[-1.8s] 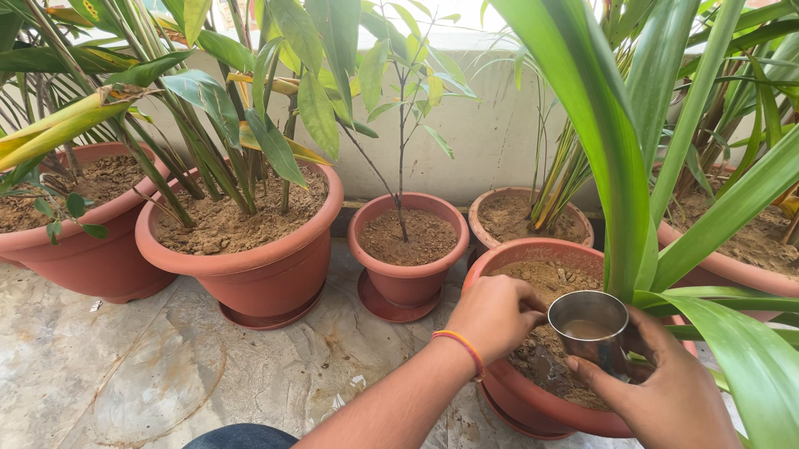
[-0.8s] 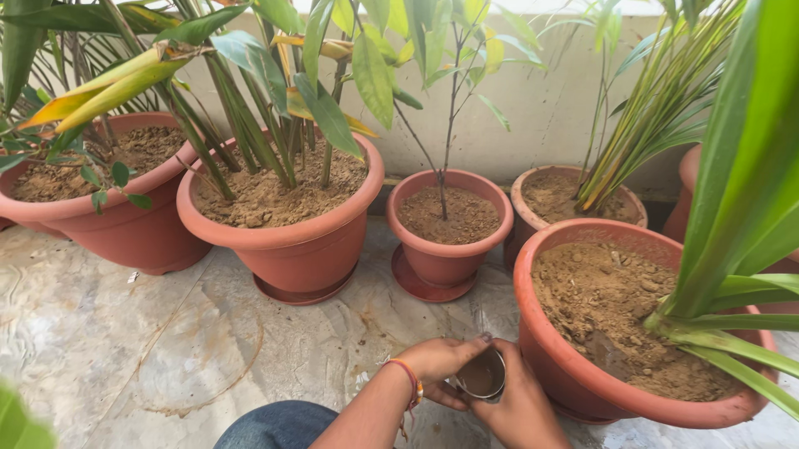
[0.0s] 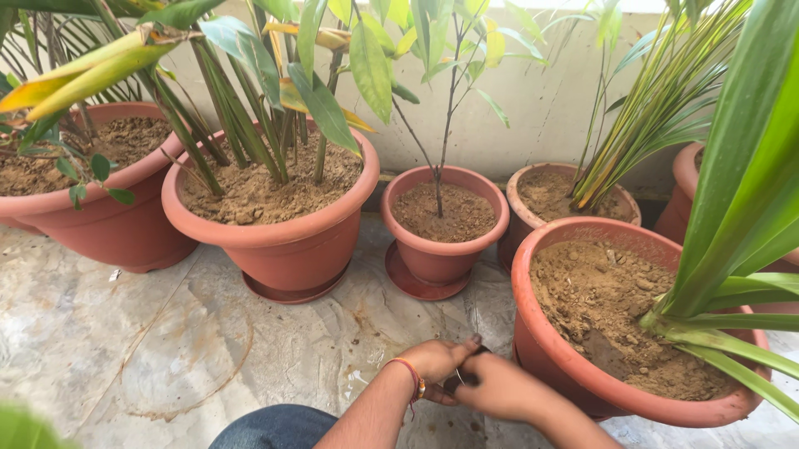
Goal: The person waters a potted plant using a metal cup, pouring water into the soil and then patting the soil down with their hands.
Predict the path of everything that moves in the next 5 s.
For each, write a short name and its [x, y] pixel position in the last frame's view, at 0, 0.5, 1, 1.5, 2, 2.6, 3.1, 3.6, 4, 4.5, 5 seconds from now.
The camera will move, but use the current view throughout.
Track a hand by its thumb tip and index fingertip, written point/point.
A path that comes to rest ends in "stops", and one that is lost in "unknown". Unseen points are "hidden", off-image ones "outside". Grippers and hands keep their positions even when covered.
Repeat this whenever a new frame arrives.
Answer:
small steel cup: [471, 369] [469, 353] [470, 364] [467, 345] stops
left hand: [479, 337]/[482, 366] [461, 326]/[467, 341] [459, 351]/[464, 358] [473, 331]/[447, 331] [560, 313]/[562, 281] [553, 316]/[552, 275] [554, 314]/[554, 277] [553, 313]/[553, 275] [555, 313]/[553, 274] [554, 314]/[550, 273] [554, 316]/[531, 260]
right hand: [462, 399]/[459, 383] [596, 251]/[564, 265] [614, 268]/[601, 282] [617, 327]/[592, 319] [630, 354]/[594, 308] [610, 325]/[589, 282] [592, 317]/[582, 282] [583, 313]/[584, 280] [599, 304]/[594, 271] [609, 273]/[614, 248] [594, 254]/[582, 240]

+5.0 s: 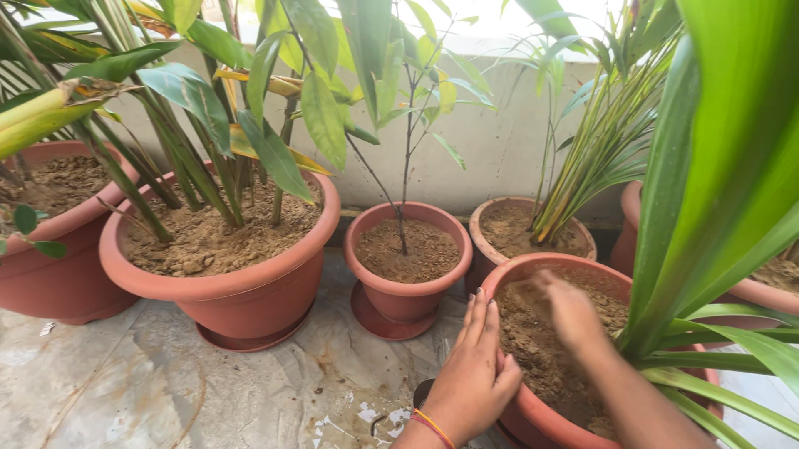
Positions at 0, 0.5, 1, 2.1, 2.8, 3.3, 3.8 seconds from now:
right hand: [552, 287]/[541, 272] [535, 296]/[520, 283] [526, 313]/[509, 298] [566, 365]/[545, 340] [550, 349]/[543, 328] [601, 405]/[584, 396] [591, 380]/[560, 362]

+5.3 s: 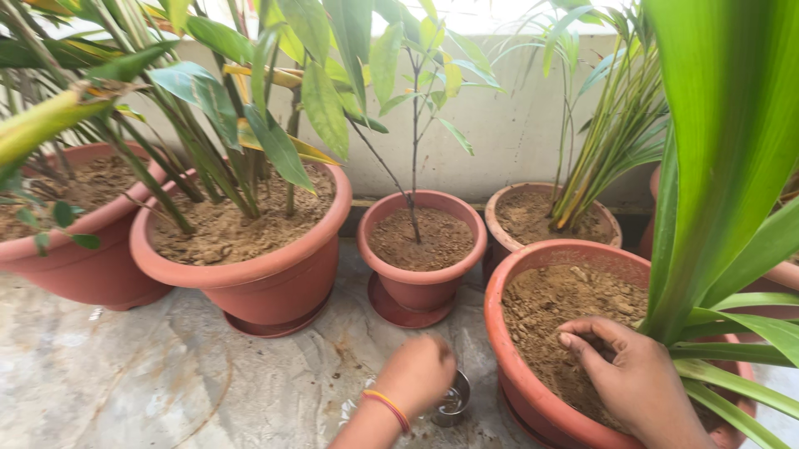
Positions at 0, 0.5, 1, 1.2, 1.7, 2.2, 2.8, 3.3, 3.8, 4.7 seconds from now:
small steel cup: [449, 398] [449, 398] [449, 398] [449, 398] [449, 398] [449, 398] [449, 398] [449, 398] [449, 398] [423, 350]
left hand: [451, 354]/[450, 358] [496, 421]/[450, 409] [480, 365]/[450, 369] [469, 290]/[469, 319] [570, 323]/[577, 322] [555, 313]/[546, 314] [525, 300]/[528, 288] [424, 340]/[427, 331] [401, 398]/[414, 379] [445, 397]/[450, 338]
right hand: [562, 335]/[567, 329] [562, 335]/[560, 334] [563, 333]/[551, 340] [563, 335]/[549, 342] [574, 331]/[558, 321] [589, 344]/[560, 306] [573, 352]/[548, 322] [565, 335]/[559, 320] [439, 407]/[441, 402] [451, 367]/[442, 362]

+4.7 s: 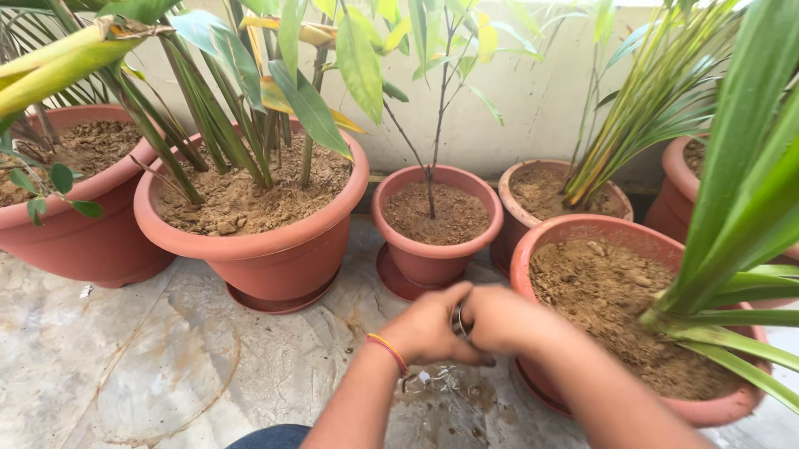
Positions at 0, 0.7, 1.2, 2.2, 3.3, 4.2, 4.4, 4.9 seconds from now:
small steel cup: [463, 322] [510, 284] [520, 285] [549, 283] [554, 320] [562, 317] [570, 321] [616, 310]
left hand: [486, 366]/[484, 310] [538, 319]/[519, 267] [548, 322]/[525, 269] [588, 324]/[551, 266] [614, 377]/[573, 320] [621, 365]/[578, 294] [632, 372]/[586, 305] [649, 355]/[636, 295]
right hand: [480, 339]/[469, 335] [599, 217]/[611, 216] [613, 257]/[599, 251] [636, 283]/[650, 272] [564, 288]/[565, 345] [643, 310]/[626, 282] [665, 315]/[644, 296] [594, 330]/[616, 357]

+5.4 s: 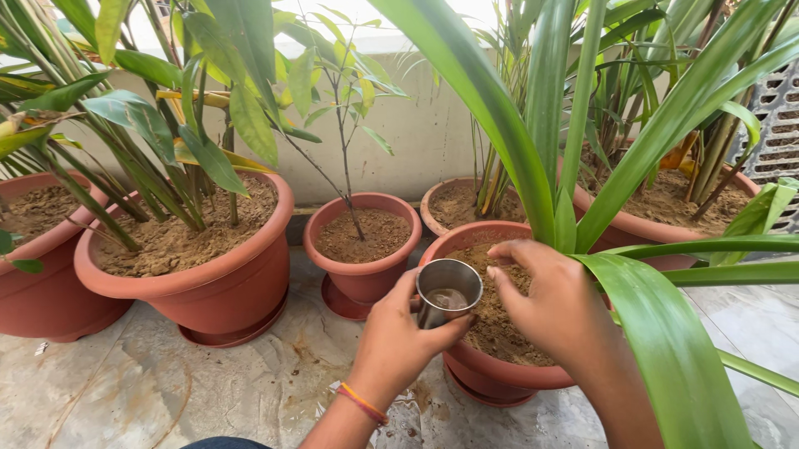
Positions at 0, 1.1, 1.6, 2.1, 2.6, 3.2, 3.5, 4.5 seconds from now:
small steel cup: [447, 296] [500, 289] [506, 291] [504, 292] [504, 293] [503, 294] [509, 289] [439, 289]
left hand: [468, 322]/[442, 275] [391, 274]/[447, 282] [424, 268]/[493, 288] [427, 271]/[496, 290] [425, 270]/[497, 289] [425, 272]/[498, 290] [426, 263]/[476, 285] [456, 303]/[444, 267]
right hand: [494, 273]/[500, 255] [492, 329]/[519, 263] [503, 327]/[523, 259] [506, 327]/[517, 261] [505, 329]/[514, 262] [506, 329]/[515, 262] [504, 326]/[527, 264] [488, 339]/[484, 285]

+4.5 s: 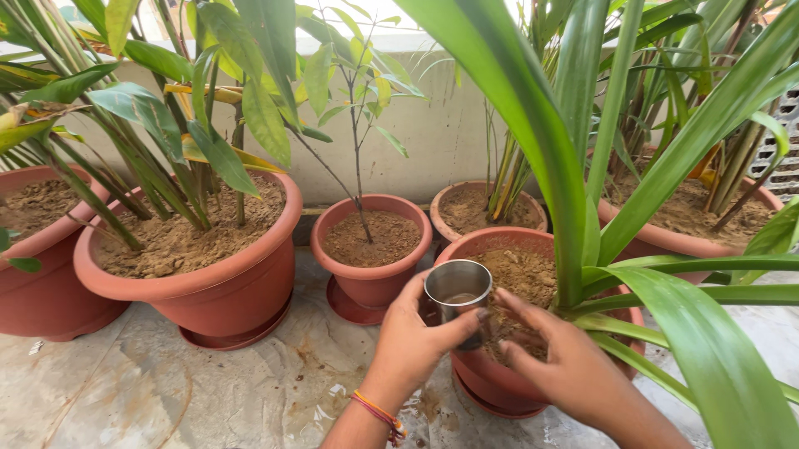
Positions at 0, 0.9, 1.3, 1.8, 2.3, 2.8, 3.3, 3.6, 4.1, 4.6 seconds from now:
small steel cup: [459, 299] [391, 351] [392, 369] [374, 373] stops
left hand: [477, 314]/[462, 276] [413, 371]/[380, 335] [412, 393]/[381, 353] [405, 355]/[387, 308] [412, 344]/[398, 305] [420, 330]/[429, 292] [421, 333]/[438, 297] stops
right hand: [506, 350]/[501, 294] [519, 341]/[516, 315] [517, 329]/[511, 300] [513, 325]/[481, 304] [515, 317]/[493, 307] [506, 327]/[488, 324] [506, 311]/[508, 278] [496, 291]/[506, 259] [506, 262]/[514, 248] [497, 250]/[504, 240]

